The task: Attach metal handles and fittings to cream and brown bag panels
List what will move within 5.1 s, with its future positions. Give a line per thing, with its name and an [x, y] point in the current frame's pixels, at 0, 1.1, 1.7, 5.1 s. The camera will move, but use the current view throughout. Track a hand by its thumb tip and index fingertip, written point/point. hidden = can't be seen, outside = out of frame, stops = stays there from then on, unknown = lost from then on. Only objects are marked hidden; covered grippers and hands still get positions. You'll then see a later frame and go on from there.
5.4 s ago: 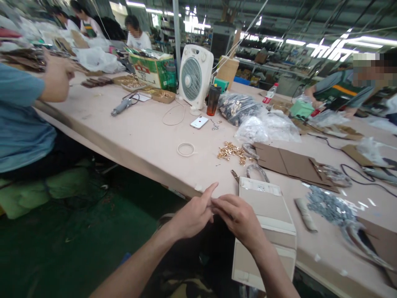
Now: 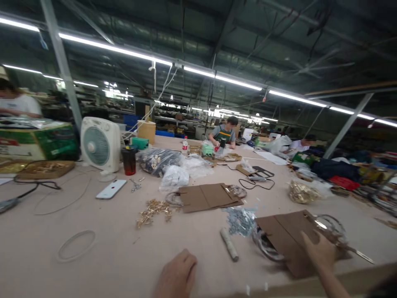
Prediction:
brown bag panel with handles: [297, 240] [295, 237] [299, 228] outside
left hand: [189, 267]/[194, 269] [194, 263]/[199, 266] [189, 265]/[194, 268] [163, 262]/[164, 266]
right hand: [295, 229]/[297, 220] [283, 259]/[266, 245] [277, 240]/[268, 231] outside/[181, 295]

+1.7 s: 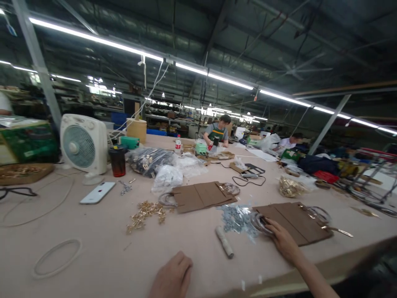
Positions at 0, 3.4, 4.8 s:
brown bag panel with handles: [293, 223] outside outside
left hand: [186, 269]/[192, 272] [159, 268]/[160, 272] [163, 246]/[166, 238]
right hand: [272, 237]/[264, 228] outside [165, 242]/[167, 242]

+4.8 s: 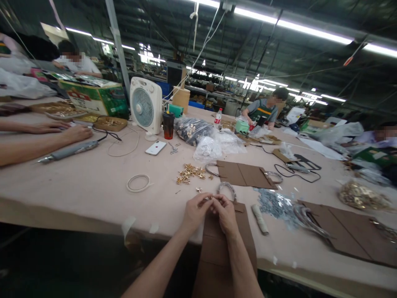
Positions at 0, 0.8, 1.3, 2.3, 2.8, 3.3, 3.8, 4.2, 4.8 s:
thin white tape roll: [138, 183] [138, 183] [138, 183] [138, 183] [138, 183] [138, 183] [138, 183] [138, 184] [173, 203]
small gold metal fitting: [211, 197] [208, 197] [213, 197] [210, 198] [213, 201] [212, 199] [203, 205] [196, 210] [197, 210]
left hand: [211, 201]/[212, 195] [210, 200]/[208, 186] [213, 201]/[214, 196] [212, 199]/[213, 195] [213, 203]/[215, 197] [213, 202]/[215, 197] [202, 204]/[203, 194] [143, 191]/[144, 180] [173, 214]/[179, 208]
right hand: [213, 198]/[212, 199] [213, 203]/[209, 196] [214, 200]/[214, 200] [215, 202]/[214, 199] [217, 200]/[214, 200] [217, 199]/[213, 201] [205, 210]/[207, 203] [195, 216]/[195, 210] [199, 212]/[199, 202]

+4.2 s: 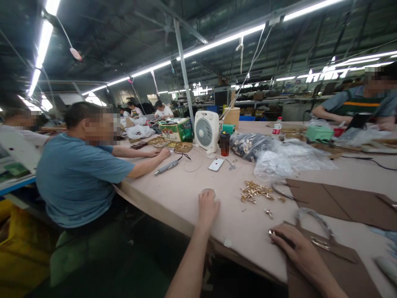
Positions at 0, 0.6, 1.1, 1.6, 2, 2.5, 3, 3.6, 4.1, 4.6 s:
thin white tape roll: [208, 195] [242, 219] [252, 223] [248, 224] [249, 226] [251, 225] [212, 183] [207, 190] [204, 196] [204, 196]
small gold metal fitting: [271, 233] [274, 234] [274, 234] [274, 234] [274, 234] [274, 234] [274, 234] [274, 234] [284, 224] [294, 214]
left hand: [217, 202]/[217, 192] [247, 230]/[252, 225] [260, 236]/[262, 232] [265, 236]/[270, 236] [267, 237]/[271, 240] [267, 234]/[271, 238] [221, 180]/[220, 179] [221, 199]/[223, 190] [286, 231]/[287, 234] [303, 220]/[294, 212]
right hand: [273, 239]/[272, 233] [278, 236]/[276, 224] [268, 241]/[265, 234] [271, 239]/[267, 238] [274, 240]/[271, 241] [276, 238]/[270, 238] [323, 226]/[320, 225] [309, 223]/[306, 223] [315, 224]/[311, 225] [323, 223]/[315, 216]

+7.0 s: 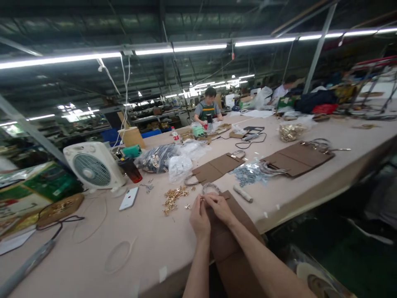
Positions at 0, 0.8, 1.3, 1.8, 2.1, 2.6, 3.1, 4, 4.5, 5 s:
small gold metal fitting: [203, 198] [210, 193] [211, 190] [202, 199] [200, 197] [206, 192] [220, 198] [217, 190] [221, 192] [221, 188]
left hand: [203, 203]/[201, 195] [209, 201]/[204, 194] [206, 203]/[201, 195] [202, 203]/[201, 196] [200, 202]/[201, 196] [201, 200]/[193, 192] [210, 206]/[207, 202] [200, 197]/[207, 199] [202, 197]/[212, 196] [202, 196]/[211, 195]
right hand: [205, 198]/[204, 200] [213, 189]/[210, 194] [211, 191]/[210, 191] [204, 197]/[202, 197] [202, 198]/[199, 196] [210, 188]/[207, 188] [219, 193]/[219, 193] [218, 190]/[216, 189] [222, 191]/[220, 191] [225, 187]/[224, 187]

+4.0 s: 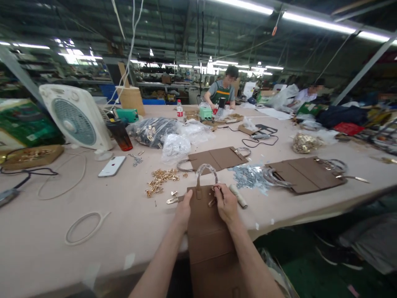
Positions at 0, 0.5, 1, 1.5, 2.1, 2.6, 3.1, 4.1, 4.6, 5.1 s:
brown bag panel with handles: [212, 244] [213, 245] [213, 243] [213, 242] [213, 243] [211, 242] [210, 240] [210, 241] [208, 240] [207, 228]
small gold metal fitting: [215, 190] [218, 192] [220, 188] [213, 192] [211, 194] [210, 193] [210, 191] [206, 195] [204, 197] [201, 200]
right hand: [215, 190]/[214, 188] [220, 192]/[216, 190] [225, 189]/[223, 187] [216, 189]/[214, 192] [216, 191]/[215, 193] [214, 196]/[211, 190] [214, 195]/[210, 188] [209, 198]/[204, 191] [213, 207]/[203, 193] [206, 207]/[203, 194]

